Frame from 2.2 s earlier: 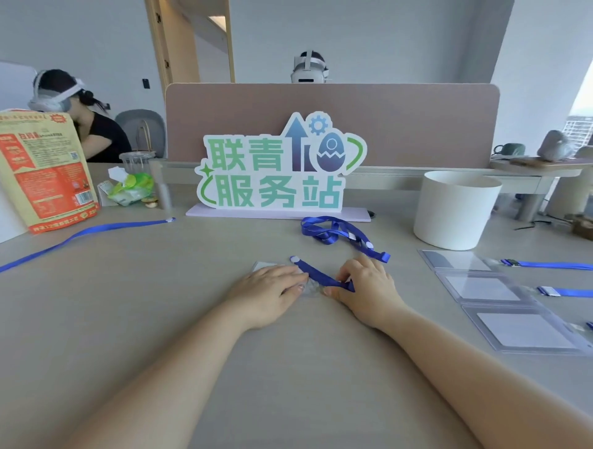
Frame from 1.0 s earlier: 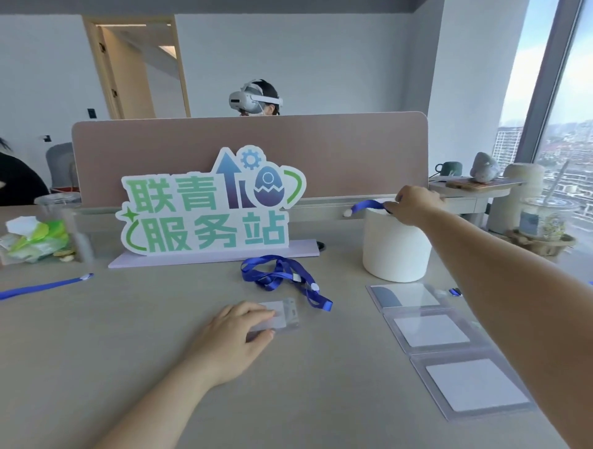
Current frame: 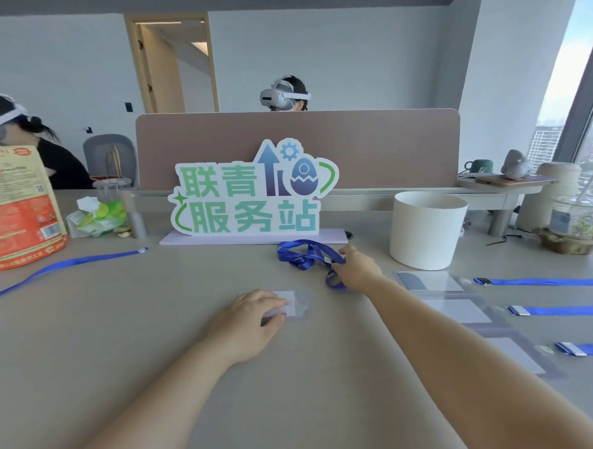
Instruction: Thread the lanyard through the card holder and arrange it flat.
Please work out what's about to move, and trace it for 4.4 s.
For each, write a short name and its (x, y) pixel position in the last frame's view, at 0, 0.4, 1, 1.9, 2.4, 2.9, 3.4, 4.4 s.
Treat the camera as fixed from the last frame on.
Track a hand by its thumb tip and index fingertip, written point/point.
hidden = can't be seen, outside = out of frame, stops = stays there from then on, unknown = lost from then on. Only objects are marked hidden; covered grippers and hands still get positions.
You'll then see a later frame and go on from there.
clear card holder with white card: (286, 304) (286, 304) (286, 304) (269, 322) (270, 322) (262, 319) (259, 314) (256, 306)
blue lanyard with black clip: (320, 256) (320, 252) (318, 261) (314, 266) (309, 267) (301, 268) (298, 270) (297, 271)
left hand: (282, 311)/(290, 300) (280, 309)/(283, 298) (282, 309)/(282, 296) (286, 335)/(266, 296) (286, 337)/(268, 304) (284, 339)/(266, 298) (282, 330)/(265, 293) (278, 320)/(266, 286)
right hand: (335, 264)/(340, 255) (345, 228)/(344, 226) (325, 256)/(317, 251) (306, 289)/(302, 282) (299, 294)/(295, 283) (296, 298)/(298, 284) (288, 309)/(287, 284) (296, 291)/(290, 271)

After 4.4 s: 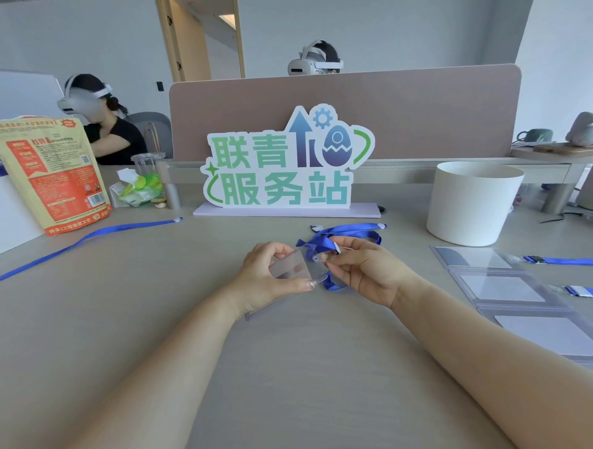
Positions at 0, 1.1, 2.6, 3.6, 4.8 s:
clear card holder with white card: (291, 268) (271, 307) (264, 309) (263, 309) (216, 291)
blue lanyard with black clip: (329, 241) (340, 240) (340, 239) (338, 240) (343, 246)
left hand: (312, 285)/(298, 253) (295, 283)/(290, 269) (290, 289)/(292, 286) (291, 290)/(293, 286) (261, 298)/(287, 293)
right hand: (329, 259)/(323, 239) (324, 265)/(323, 267) (313, 276)/(320, 273) (300, 277)/(312, 277) (334, 258)/(344, 270)

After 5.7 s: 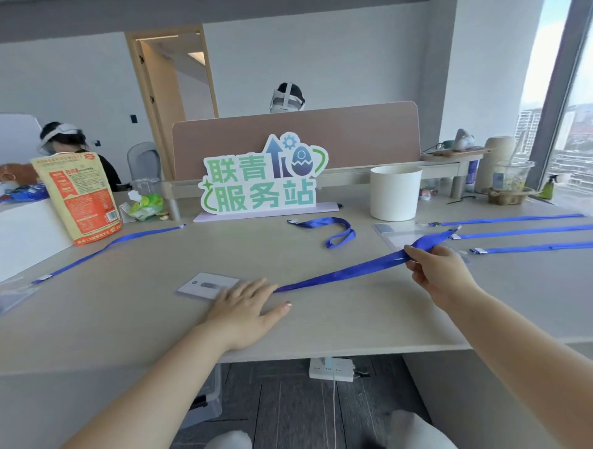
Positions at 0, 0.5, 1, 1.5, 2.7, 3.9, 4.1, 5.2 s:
clear card holder with white card: (208, 286) (212, 286) (201, 305) (269, 305) (459, 279) (465, 276) (465, 275) (470, 291)
blue lanyard with black clip: (366, 268) (380, 284) (384, 287) (454, 289) outside outside outside (511, 270)
left hand: (287, 303)/(277, 283) (290, 305)/(284, 281) (287, 305)/(288, 284) (340, 306)/(331, 286) (496, 293)/(473, 287) (505, 293)/(477, 276) (505, 294)/(478, 276) (260, 300)/(229, 283)
right hand: (407, 248)/(409, 251) (464, 265)/(469, 252) (481, 273)/(470, 274) outside/(570, 281) outside outside outside (336, 270)/(329, 253)

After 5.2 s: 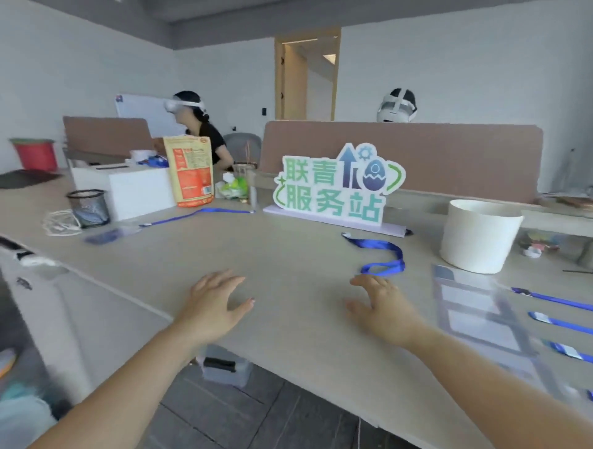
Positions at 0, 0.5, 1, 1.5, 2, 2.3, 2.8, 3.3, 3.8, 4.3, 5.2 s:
dark blue lanyard: (198, 212) (198, 212) (198, 212) (266, 233) (303, 239) (305, 239) (305, 240) stops
clear card holder with blue card: (107, 236) (107, 236) (107, 236) (202, 241) (239, 243) (243, 242) (237, 241) (230, 241) (227, 241) (226, 242) (233, 230)
left hand: (257, 298)/(245, 273) (169, 263)/(150, 247) (148, 238)/(133, 238) (211, 258)/(215, 256) (274, 257)/(279, 253) (276, 255)/(277, 257) (277, 250)/(278, 253) (277, 250)/(277, 255) (276, 251)/(278, 253) (276, 249)/(280, 248) (284, 268)/(284, 238)
right hand: (347, 298)/(350, 278) (227, 258)/(239, 249) (218, 246)/(225, 237) (237, 253)/(243, 243) (288, 261)/(284, 259) stops

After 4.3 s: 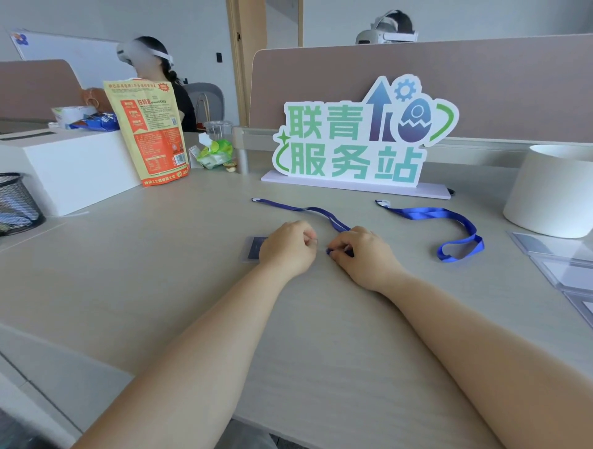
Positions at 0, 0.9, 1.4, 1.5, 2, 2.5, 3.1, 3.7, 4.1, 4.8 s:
dark blue lanyard: (313, 209) (311, 209) (314, 212) (313, 216) (349, 216) (383, 240) (362, 237) (405, 239) (461, 197) hidden
clear card holder with blue card: (263, 249) (292, 236) (276, 240) (280, 236) (311, 231) stops
left hand: (312, 238)/(314, 235) (336, 267)/(324, 221) (322, 249)/(312, 228) (309, 246)/(302, 241) (308, 254)/(306, 239) (327, 257)/(323, 237) (331, 255)/(329, 237) (388, 230)/(395, 230) (392, 229)/(398, 219) (393, 229)/(398, 219)
right hand: (333, 251)/(328, 250) (333, 247)/(332, 251) (355, 244)/(354, 247) (362, 241)/(360, 240) (388, 214)/(392, 227) (394, 201)/(401, 207) (376, 236)/(374, 223) (426, 241)/(422, 238) (464, 202)/(467, 209) (521, 158)/(525, 147)

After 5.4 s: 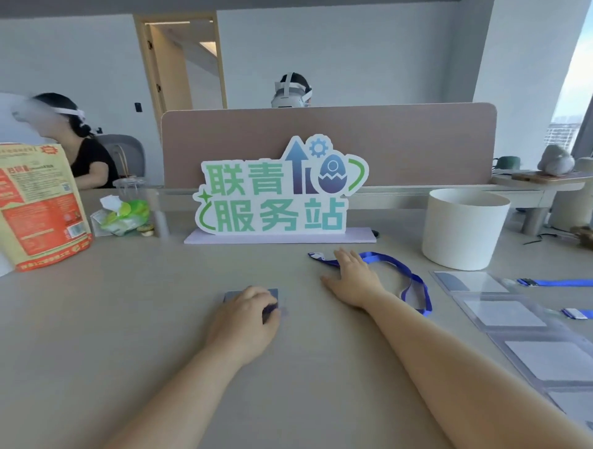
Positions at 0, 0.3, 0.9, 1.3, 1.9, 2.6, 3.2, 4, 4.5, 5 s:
blue lanyard with white clip: (394, 264) (397, 272) (398, 279) (399, 283) (396, 284) (395, 285) (398, 284) (397, 283) stops
left hand: (275, 305)/(278, 304) (282, 306)/(281, 291) (280, 310)/(269, 295) (282, 314)/(267, 288) (282, 316)/(257, 280) (281, 316)/(256, 281) (287, 317)/(262, 271) stops
right hand: (324, 274)/(335, 249) (326, 269)/(341, 281) (318, 299)/(316, 292) (310, 289)/(314, 287) (294, 293)/(291, 297) (299, 289)/(300, 289) (297, 285)/(295, 289) (294, 286)/(290, 293) (299, 288)/(298, 297) (296, 283)/(289, 295)

